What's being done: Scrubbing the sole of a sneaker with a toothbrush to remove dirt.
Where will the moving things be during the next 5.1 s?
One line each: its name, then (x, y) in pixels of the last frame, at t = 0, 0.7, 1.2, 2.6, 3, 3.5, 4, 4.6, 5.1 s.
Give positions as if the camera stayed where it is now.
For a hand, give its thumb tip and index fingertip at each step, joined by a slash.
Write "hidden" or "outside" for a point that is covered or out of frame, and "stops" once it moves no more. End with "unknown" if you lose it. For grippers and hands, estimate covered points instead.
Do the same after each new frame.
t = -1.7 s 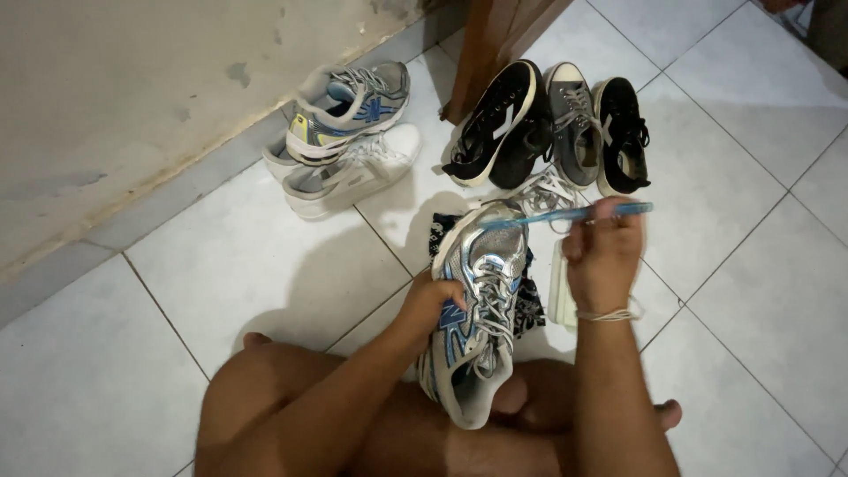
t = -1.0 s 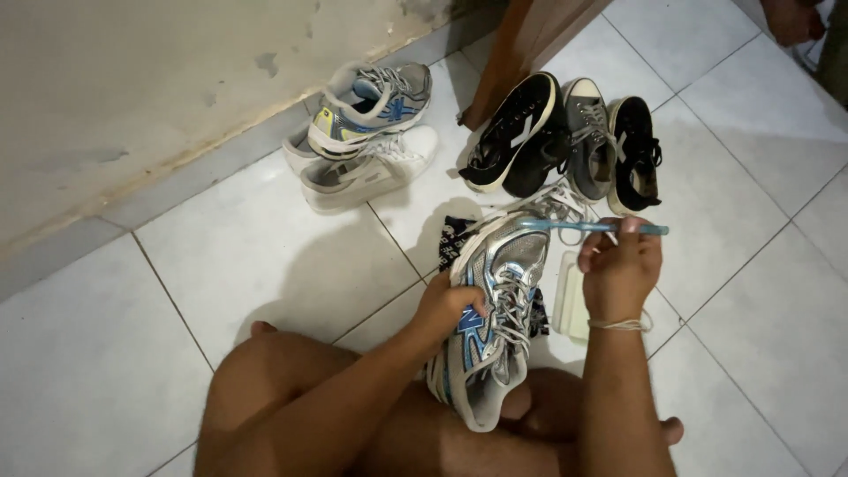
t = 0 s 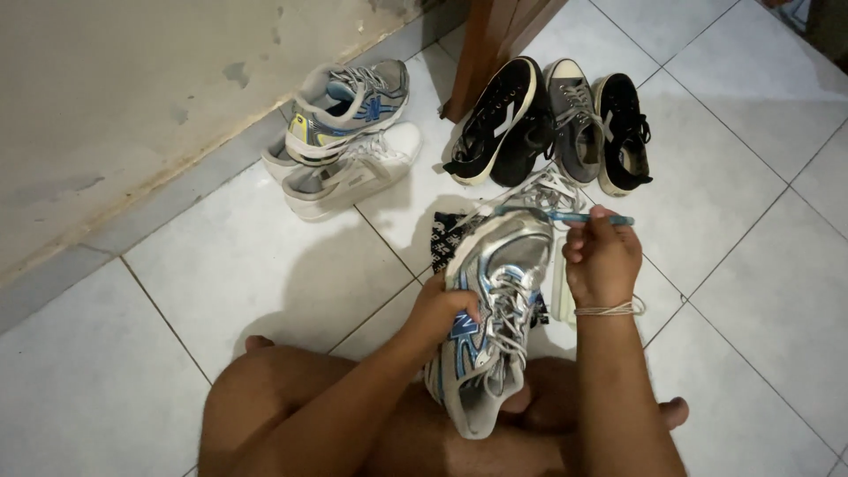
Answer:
silver and blue sneaker: (488, 322) (482, 268) (478, 273) (490, 324) (488, 321) stops
blue toothbrush: (570, 216) (603, 224) (556, 233) (569, 245) (589, 232) (565, 243) (586, 229) (585, 236) (597, 220)
left hand: (478, 319)/(482, 286) (488, 296)/(451, 231) (486, 302)/(462, 246) (488, 330)/(487, 320) (484, 327)/(489, 314) (483, 328)/(486, 318) (483, 329)/(485, 314) (475, 325)/(487, 313) (481, 325)/(489, 309)
right hand: (609, 209)/(610, 212) (648, 209)/(632, 207) (607, 212)/(605, 215) (615, 216)/(617, 222) (626, 214)/(626, 217) (613, 215)/(615, 220) (626, 210)/(629, 214) (619, 218)/(622, 221) (630, 207)/(631, 207)

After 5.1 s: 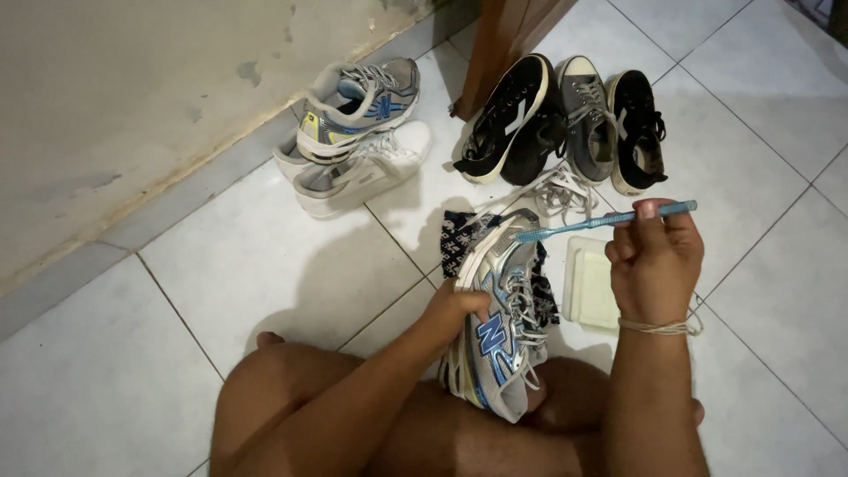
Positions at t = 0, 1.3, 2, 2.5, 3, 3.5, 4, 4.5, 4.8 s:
blue toothbrush: (607, 220) (568, 250) (604, 227) (575, 238) (600, 236) (616, 227) (572, 240) (600, 229) (619, 221)
right hand: (640, 207)/(642, 206) (609, 220)/(608, 228) (642, 211)/(644, 203) (625, 210)/(623, 210) (637, 216)/(639, 212) (657, 211)/(652, 212) (627, 211)/(624, 214) (647, 207)/(644, 208) (673, 203)/(667, 203)

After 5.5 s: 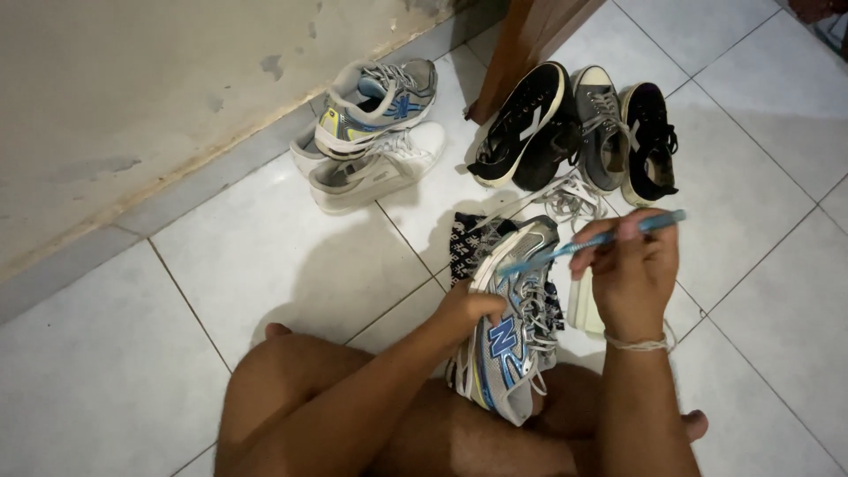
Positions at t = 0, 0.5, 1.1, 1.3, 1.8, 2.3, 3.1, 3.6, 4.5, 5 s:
blue toothbrush: (592, 242) (612, 236) (589, 240) (626, 233) (599, 241) (612, 231) (604, 237) (610, 244) (611, 247) (632, 240)
right hand: (646, 219)/(646, 222) (662, 217)/(660, 217) (641, 219)/(643, 220) (668, 217)/(668, 217) (655, 220)/(651, 221) (655, 216)/(648, 217) (654, 220)/(650, 213) (671, 227)/(670, 219) (667, 227)/(668, 216) (681, 223)/(677, 218)

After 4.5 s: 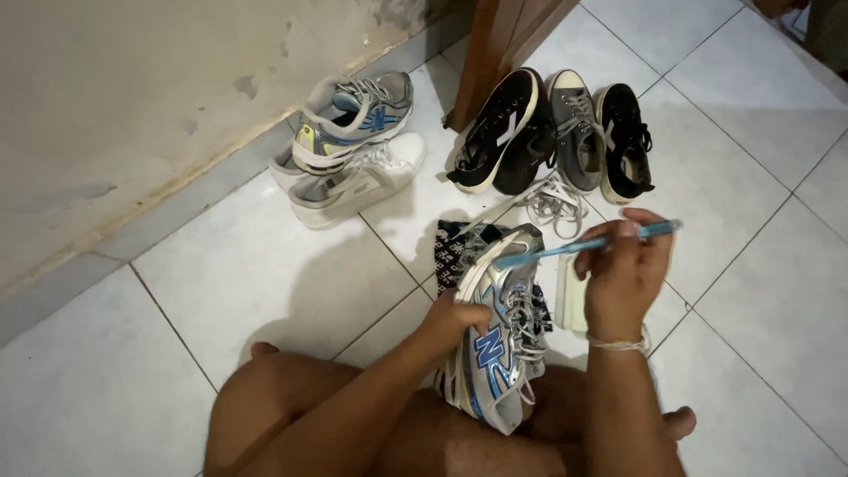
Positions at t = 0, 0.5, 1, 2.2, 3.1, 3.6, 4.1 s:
silver and blue sneaker: (493, 329) (493, 328) (491, 326) (496, 333) (497, 331) (497, 331) (487, 271)
blue toothbrush: (587, 245) (607, 237) (585, 235) (566, 243) (612, 229) (586, 231) (562, 259)
left hand: (490, 335)/(494, 322) (487, 336)/(492, 324) (493, 332)/(487, 310) (460, 325)/(478, 309) (457, 326)/(467, 309) (459, 328)/(474, 308) (504, 317)/(452, 231)
right hand: (639, 223)/(640, 212) (652, 218)/(648, 213) (635, 209)/(629, 213) (617, 218)/(613, 218) (659, 215)/(656, 219) (629, 211)/(627, 215) (608, 221)/(597, 220)

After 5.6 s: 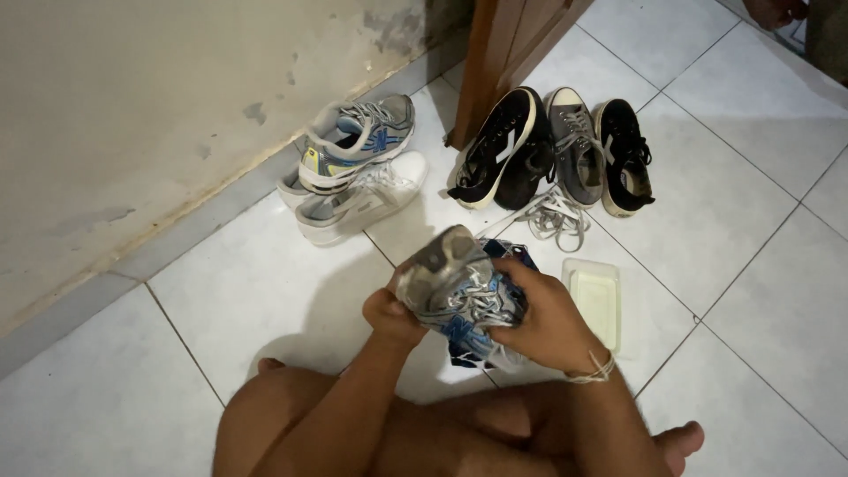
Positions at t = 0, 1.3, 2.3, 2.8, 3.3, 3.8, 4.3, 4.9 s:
silver and blue sneaker: (461, 291) (474, 274) (479, 272) (467, 303) (462, 303) (464, 306) (460, 307) (464, 300)
blue toothbrush: hidden (566, 283) (508, 287) (468, 324) (495, 287) (506, 284) (479, 311) (466, 329)
left hand: (391, 311)/(430, 259) (444, 287)/(456, 248) (455, 297)/(462, 250) (461, 304)/(475, 277) (454, 292)/(465, 287) (468, 275)/(470, 280) (479, 276)/(477, 279) (475, 271)/(478, 274)
right hand: (498, 332)/(491, 266) (604, 254)/(582, 260) (511, 272)/(514, 259) (480, 289)/(491, 286) (509, 264)/(517, 266) (514, 268)/(526, 275) (493, 282)/(503, 282) (476, 289)/(485, 289)

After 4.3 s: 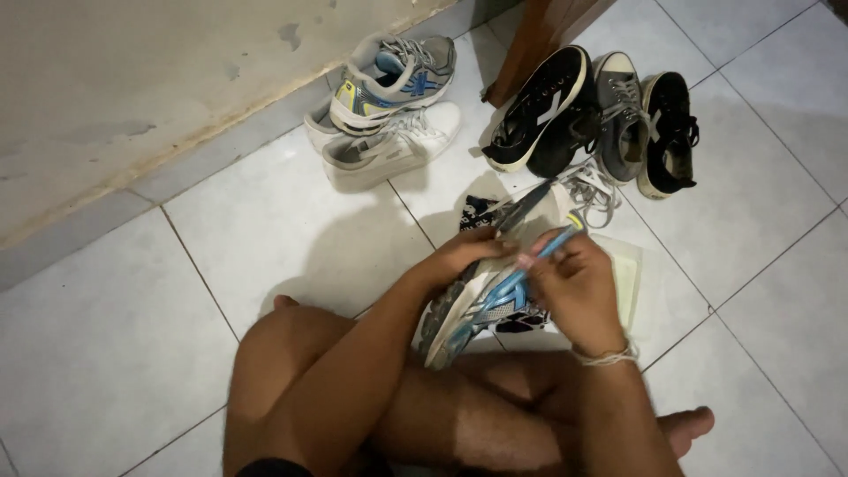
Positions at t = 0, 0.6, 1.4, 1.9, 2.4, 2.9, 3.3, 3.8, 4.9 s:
silver and blue sneaker: (488, 276) (493, 269) (494, 265) (506, 259) (508, 250) (492, 273) (500, 273) (489, 283) (497, 281)
blue toothbrush: (511, 282) (497, 299) (530, 258) (556, 229) (551, 249) (531, 276) (542, 250) (517, 277) (552, 247)
left hand: (514, 246)/(508, 248) (510, 240)/(509, 244) (497, 228)/(505, 239) (500, 229)/(509, 239) (504, 221)/(503, 218) (505, 237)/(507, 246) (508, 239)/(512, 255) (504, 257)/(507, 269) (512, 254)/(511, 268)
right hand: (531, 254)/(542, 254) (512, 258)/(522, 260) (545, 225)/(550, 228) (572, 201)/(576, 204) (561, 224)/(568, 223) (543, 233)/(551, 236) (557, 218)/(560, 221) (535, 233)/(543, 235) (563, 214)/(559, 207)

